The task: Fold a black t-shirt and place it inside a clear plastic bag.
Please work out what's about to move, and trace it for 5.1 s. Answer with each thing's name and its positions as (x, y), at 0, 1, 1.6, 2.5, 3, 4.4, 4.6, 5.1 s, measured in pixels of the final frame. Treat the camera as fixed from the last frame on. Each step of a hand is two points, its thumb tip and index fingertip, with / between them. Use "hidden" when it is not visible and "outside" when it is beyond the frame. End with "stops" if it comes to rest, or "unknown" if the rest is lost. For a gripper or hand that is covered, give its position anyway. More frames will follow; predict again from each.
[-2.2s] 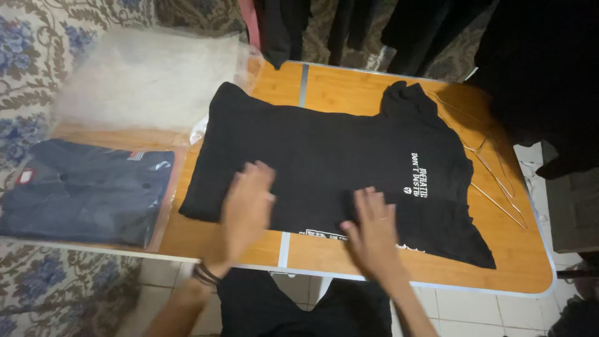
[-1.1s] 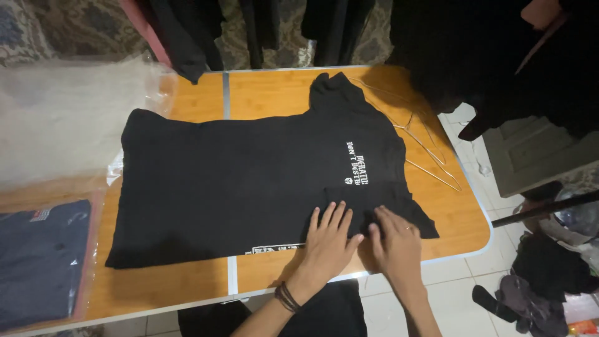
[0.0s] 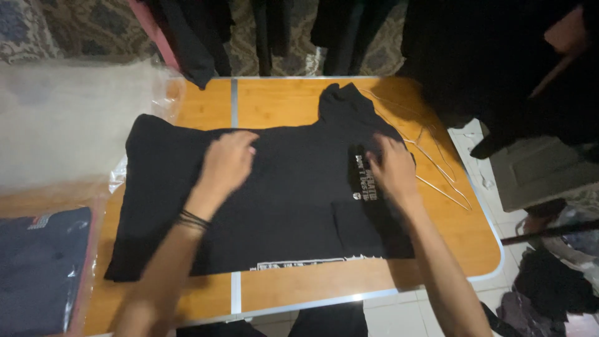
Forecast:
black t-shirt with white print: (276, 195) (274, 199) (277, 203) (282, 218) (279, 217) (291, 209) (289, 209) (284, 209)
left hand: (252, 149)/(255, 138) (200, 154)/(194, 137) (167, 175)/(163, 162) (153, 238)/(171, 212) (166, 205)/(154, 204) (160, 178)/(150, 181) (151, 171)/(144, 176) (129, 162)/(134, 174)
right hand: (369, 155)/(377, 136) (351, 130)/(345, 115) (368, 145)/(369, 131) (363, 235)/(375, 221) (394, 158)/(409, 168) (421, 148)/(412, 151) (427, 150)/(415, 149) (429, 153)/(415, 152)

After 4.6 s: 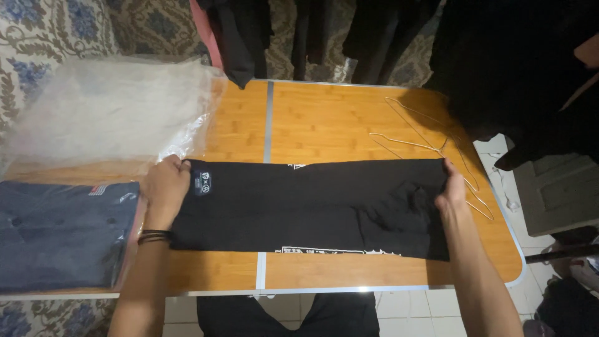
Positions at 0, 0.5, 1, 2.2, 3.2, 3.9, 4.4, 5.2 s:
black t-shirt with white print: (311, 207) (306, 206) (309, 210) (310, 189) (307, 183) (302, 184) (301, 183) (302, 211)
left hand: (187, 163)/(179, 167) (167, 153)/(170, 164) (197, 181)/(181, 170) (217, 146)/(215, 132) (203, 111)/(202, 114) (204, 109)/(199, 112) (193, 114)/(188, 113) (192, 231)/(195, 218)
right hand: (446, 158)/(434, 157) (448, 161)/(435, 159) (441, 173)/(457, 165) (439, 109)/(437, 99) (417, 85)/(420, 75) (415, 88)/(418, 74) (427, 91)/(429, 79) (406, 216)/(408, 220)

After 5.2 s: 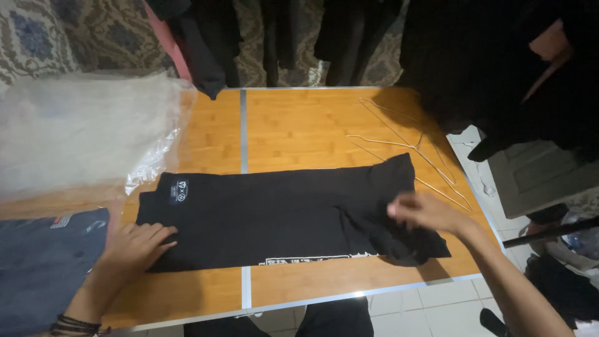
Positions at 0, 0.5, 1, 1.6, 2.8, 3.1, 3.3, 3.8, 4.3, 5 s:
left hand: (173, 247)/(174, 232) (207, 191)/(205, 180) (212, 188)/(211, 166) (249, 188)/(240, 163) (239, 220)/(248, 203) (223, 209)/(224, 186) (230, 191)/(214, 169) (247, 184)/(237, 160) (352, 243)/(359, 236) (373, 242)/(368, 242)
right hand: (389, 212)/(392, 216) (406, 152)/(413, 159) (395, 156)/(405, 146) (323, 191)/(329, 167) (355, 216)/(351, 203) (356, 203)/(356, 194) (353, 185)/(352, 173) (376, 168)/(389, 151) (411, 258)/(397, 231) (430, 264)/(413, 238)

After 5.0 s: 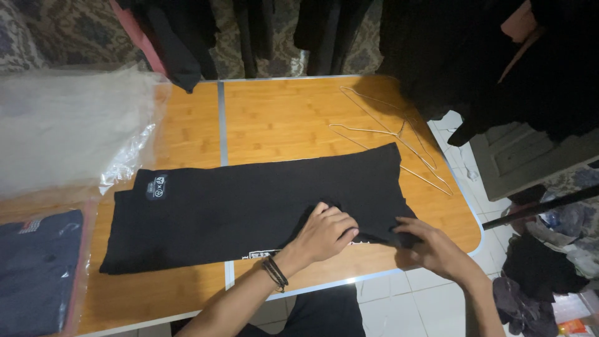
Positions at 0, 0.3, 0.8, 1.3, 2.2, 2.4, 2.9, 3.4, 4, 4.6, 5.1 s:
black t-shirt with white print: (264, 209) (263, 209) (265, 208) (267, 210) (273, 206) (278, 207) (287, 206) (303, 206) stops
left hand: (356, 234)/(351, 234) (351, 212)/(346, 221) (337, 191)/(331, 185) (346, 217)/(350, 194) (216, 215)/(202, 195) (165, 212)/(131, 200) (166, 213)/(137, 208) (192, 187)/(167, 178) (216, 231)/(203, 195) (202, 170)/(200, 156) (219, 160)/(219, 159)
right hand: (413, 253)/(396, 228) (417, 236)/(404, 220) (387, 181)/(391, 176) (356, 204)/(358, 183) (309, 201)/(316, 179) (220, 197)/(226, 172) (173, 188)/(193, 170) (197, 185)/(193, 170) (214, 176)/(204, 189) (208, 216)/(228, 180) (224, 214)/(232, 211)

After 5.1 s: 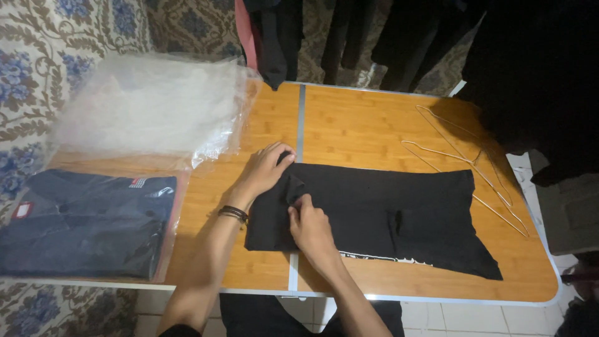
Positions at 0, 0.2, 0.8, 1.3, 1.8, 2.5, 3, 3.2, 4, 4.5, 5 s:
black t-shirt with white print: (365, 213) (367, 214) (363, 214) (360, 214) (339, 211) (373, 209) (385, 213) (384, 212) (399, 214) (395, 212) (394, 216)
left hand: (293, 156)/(291, 155) (297, 161)/(294, 151) (280, 180)/(287, 164) (250, 179)/(263, 172) (232, 166)/(239, 162) (356, 153)/(355, 150) (437, 177)/(435, 171) (437, 181)/(432, 175) (361, 249)/(371, 220) (367, 251)/(369, 226) (390, 176)/(388, 173)
right hand: (291, 207)/(298, 206) (302, 206)/(310, 209) (261, 226)/(283, 197) (246, 247)/(240, 214) (215, 238)/(215, 233) (366, 224)/(359, 226) (424, 238)/(424, 244) (425, 239)/(425, 247) (415, 256)/(413, 237) (417, 234)/(417, 225) (409, 195)/(429, 184)

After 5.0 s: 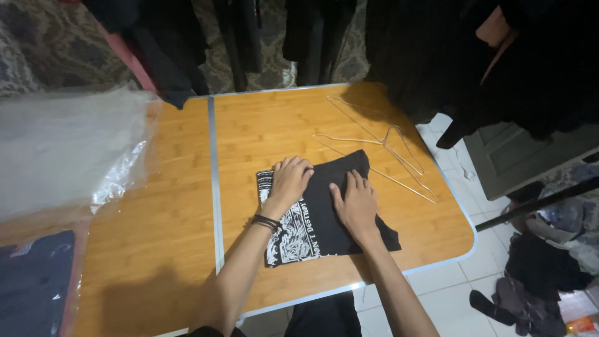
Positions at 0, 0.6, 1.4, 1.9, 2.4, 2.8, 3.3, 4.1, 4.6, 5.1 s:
black t-shirt with white print: (323, 210) (321, 212) (322, 211) (320, 208) (318, 207) (317, 208) (310, 212) (273, 224) (286, 232) (286, 254)
left hand: (313, 171)/(311, 168) (303, 164)/(300, 165) (326, 237)/(319, 203) (339, 258)/(345, 229) (358, 247)/(364, 227) (359, 245)/(364, 223) (339, 247)/(346, 234) (258, 307)/(269, 271) (260, 306)/(264, 281) (251, 306)/(254, 292)
right hand: (333, 186)/(349, 172) (332, 183)/(354, 166) (336, 211)/(349, 184) (379, 243)/(391, 239) (362, 257)/(365, 259) (363, 257)/(365, 259) (397, 226)/(396, 216) (347, 247)/(333, 225) (352, 280)/(345, 260) (360, 306)/(347, 290)

